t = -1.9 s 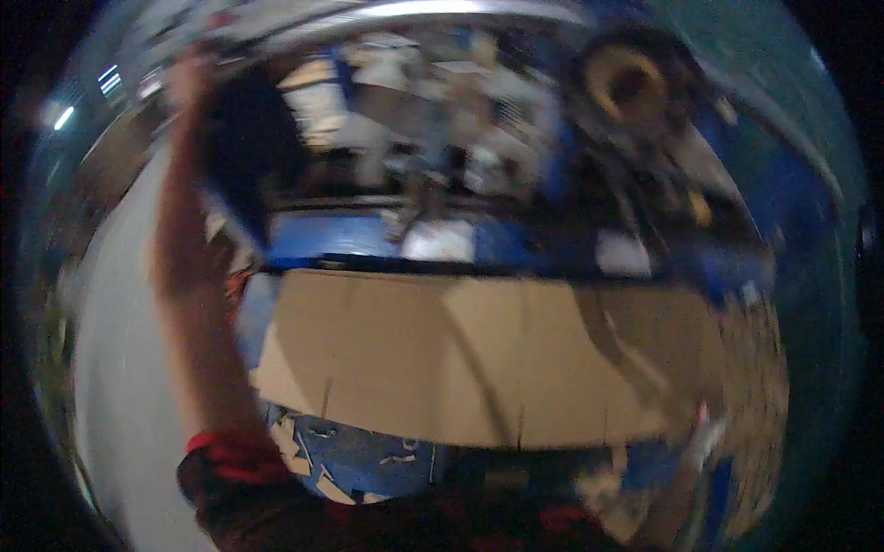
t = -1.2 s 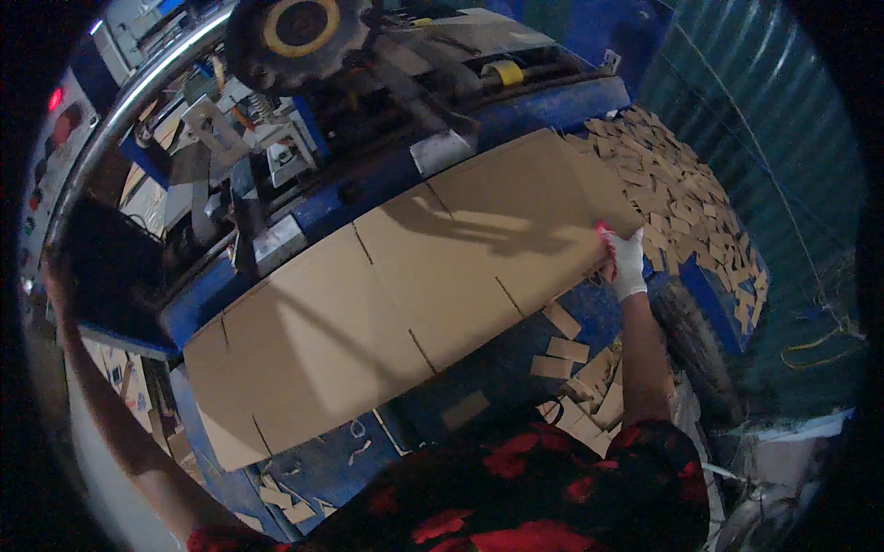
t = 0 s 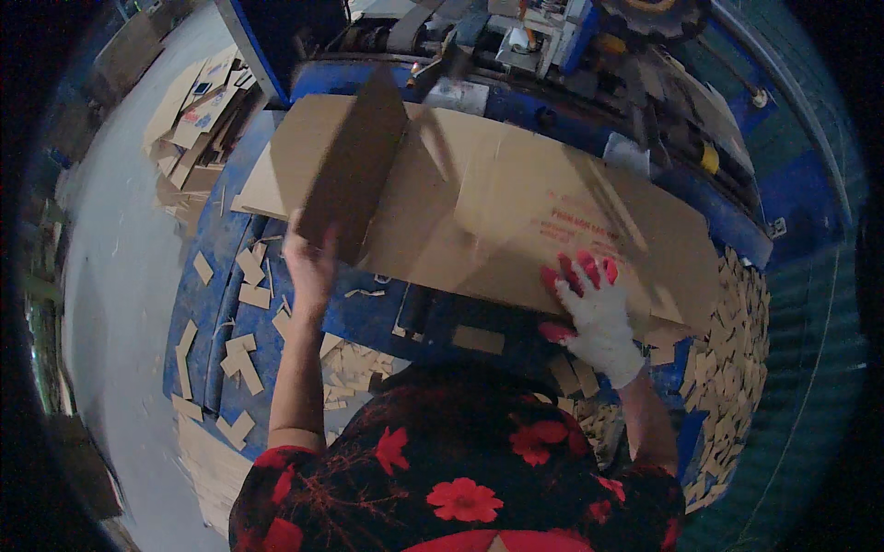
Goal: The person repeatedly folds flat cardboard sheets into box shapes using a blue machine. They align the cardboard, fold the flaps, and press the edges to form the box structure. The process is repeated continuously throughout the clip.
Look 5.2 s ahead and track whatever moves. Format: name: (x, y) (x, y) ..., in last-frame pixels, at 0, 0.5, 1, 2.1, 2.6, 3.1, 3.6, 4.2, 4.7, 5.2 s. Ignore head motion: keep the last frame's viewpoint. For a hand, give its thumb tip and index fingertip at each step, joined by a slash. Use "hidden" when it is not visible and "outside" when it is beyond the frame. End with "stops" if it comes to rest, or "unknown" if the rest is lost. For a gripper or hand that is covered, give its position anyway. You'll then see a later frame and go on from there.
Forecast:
brown cardboard box blank with red print: (477, 214) (503, 236) (514, 178) hidden hidden hidden hidden hidden hidden hidden
brown cardboard box blank with red print: (283, 166) (283, 166) (283, 166) (283, 166) (283, 166) (524, 220) (532, 194) (499, 200) (555, 148) (584, 82)
left hand: (335, 227)/(323, 204) (406, 274)/(438, 247) (425, 175)/(440, 138) (268, 167)/(252, 165) (255, 172)/(232, 173) (241, 174)/(229, 174) (208, 172)/(222, 157) (351, 233)/(351, 192) (420, 161)/(440, 127) (462, 67)/(458, 47)
right hand: (564, 325)/(566, 281) (577, 331)/(578, 299) (592, 228)/(587, 214) (710, 237)/(724, 242) (733, 276)/(737, 284) (708, 310)/(715, 310) (767, 325)/(783, 320) (566, 329)/(564, 285) (605, 241)/(593, 213) (605, 126)/(602, 107)

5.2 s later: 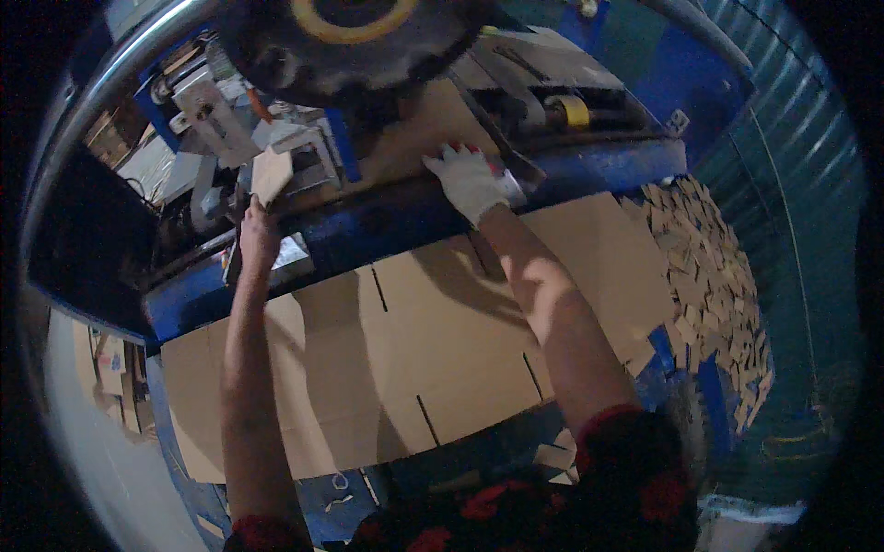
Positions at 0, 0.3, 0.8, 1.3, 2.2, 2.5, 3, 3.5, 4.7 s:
brown cardboard box blank with red print: (394, 352) (403, 336) (409, 328) (400, 345) (391, 241) (368, 170) hidden hidden hidden
brown cardboard box blank with red print: hidden hidden hidden hidden (407, 356) (407, 356) (385, 345) (431, 357) (391, 270)
left hand: (270, 214)/(254, 194) (189, 383)/(172, 374) (202, 443)/(187, 455) (185, 450)/(173, 431) (295, 330)/(284, 293) (278, 221)/(268, 205) (208, 425)/(193, 434) (225, 442)/(202, 443) (292, 352)/(262, 322)
right hand: (445, 176)/(430, 154) (562, 244)/(578, 205) (658, 312)/(672, 294) (591, 346)/(607, 311) (495, 288)/(464, 271) (453, 184)/(429, 167) (623, 283)/(662, 248) (692, 315)/(716, 285) (502, 319)/(477, 303)

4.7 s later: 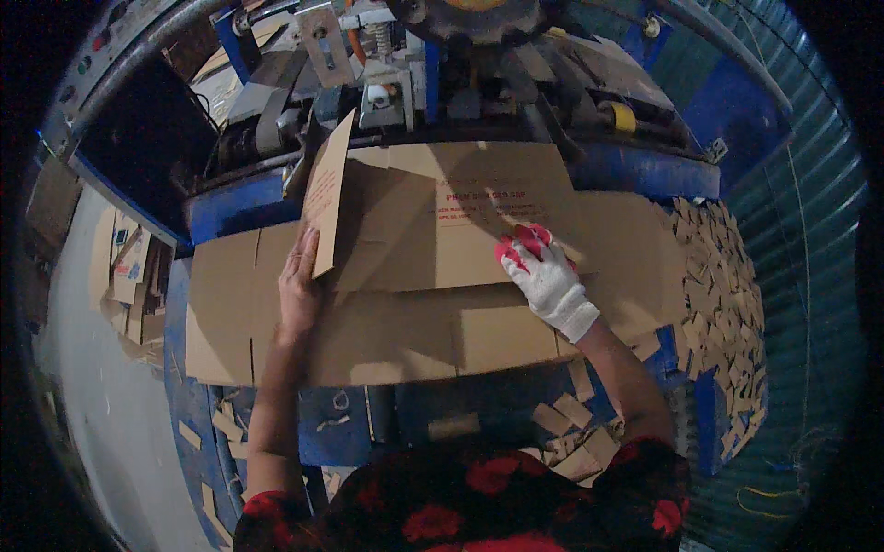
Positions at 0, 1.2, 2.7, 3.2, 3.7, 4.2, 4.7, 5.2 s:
brown cardboard box blank with red print: (428, 328) (477, 328) (440, 269) (432, 177) hidden hidden hidden hidden
brown cardboard box blank with red print: hidden (439, 309) (439, 309) (439, 309) (439, 309) (447, 315) (427, 316) (387, 321)
left hand: (330, 266)/(314, 229) (213, 351)/(191, 347) (319, 335)/(303, 283) (341, 216)/(343, 185) (280, 226)/(281, 206) (218, 362)/(195, 364) (223, 360)/(207, 361) (228, 400)/(230, 396)
right hand: (527, 277)/(508, 257) (664, 328)/(708, 320) (556, 344)/(541, 317) (546, 236)/(532, 213) (559, 186)/(564, 157) (684, 332)/(696, 337) (711, 391)/(716, 293) (510, 400)/(488, 379)

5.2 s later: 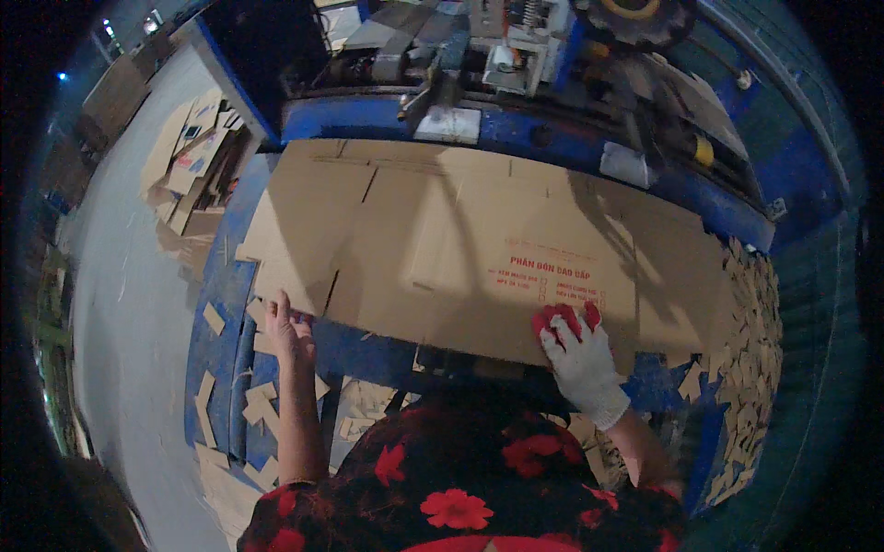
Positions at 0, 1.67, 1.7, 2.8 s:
brown cardboard box blank with red print: (463, 157) (551, 251) (549, 257) (518, 239)
left hand: (274, 294)/(274, 293) (283, 222)/(256, 216) (272, 241)/(242, 239) (394, 280)/(382, 234)
right hand: (559, 356)/(545, 331) (692, 299)/(727, 290) (696, 320)/(733, 316) (562, 340)/(558, 306)

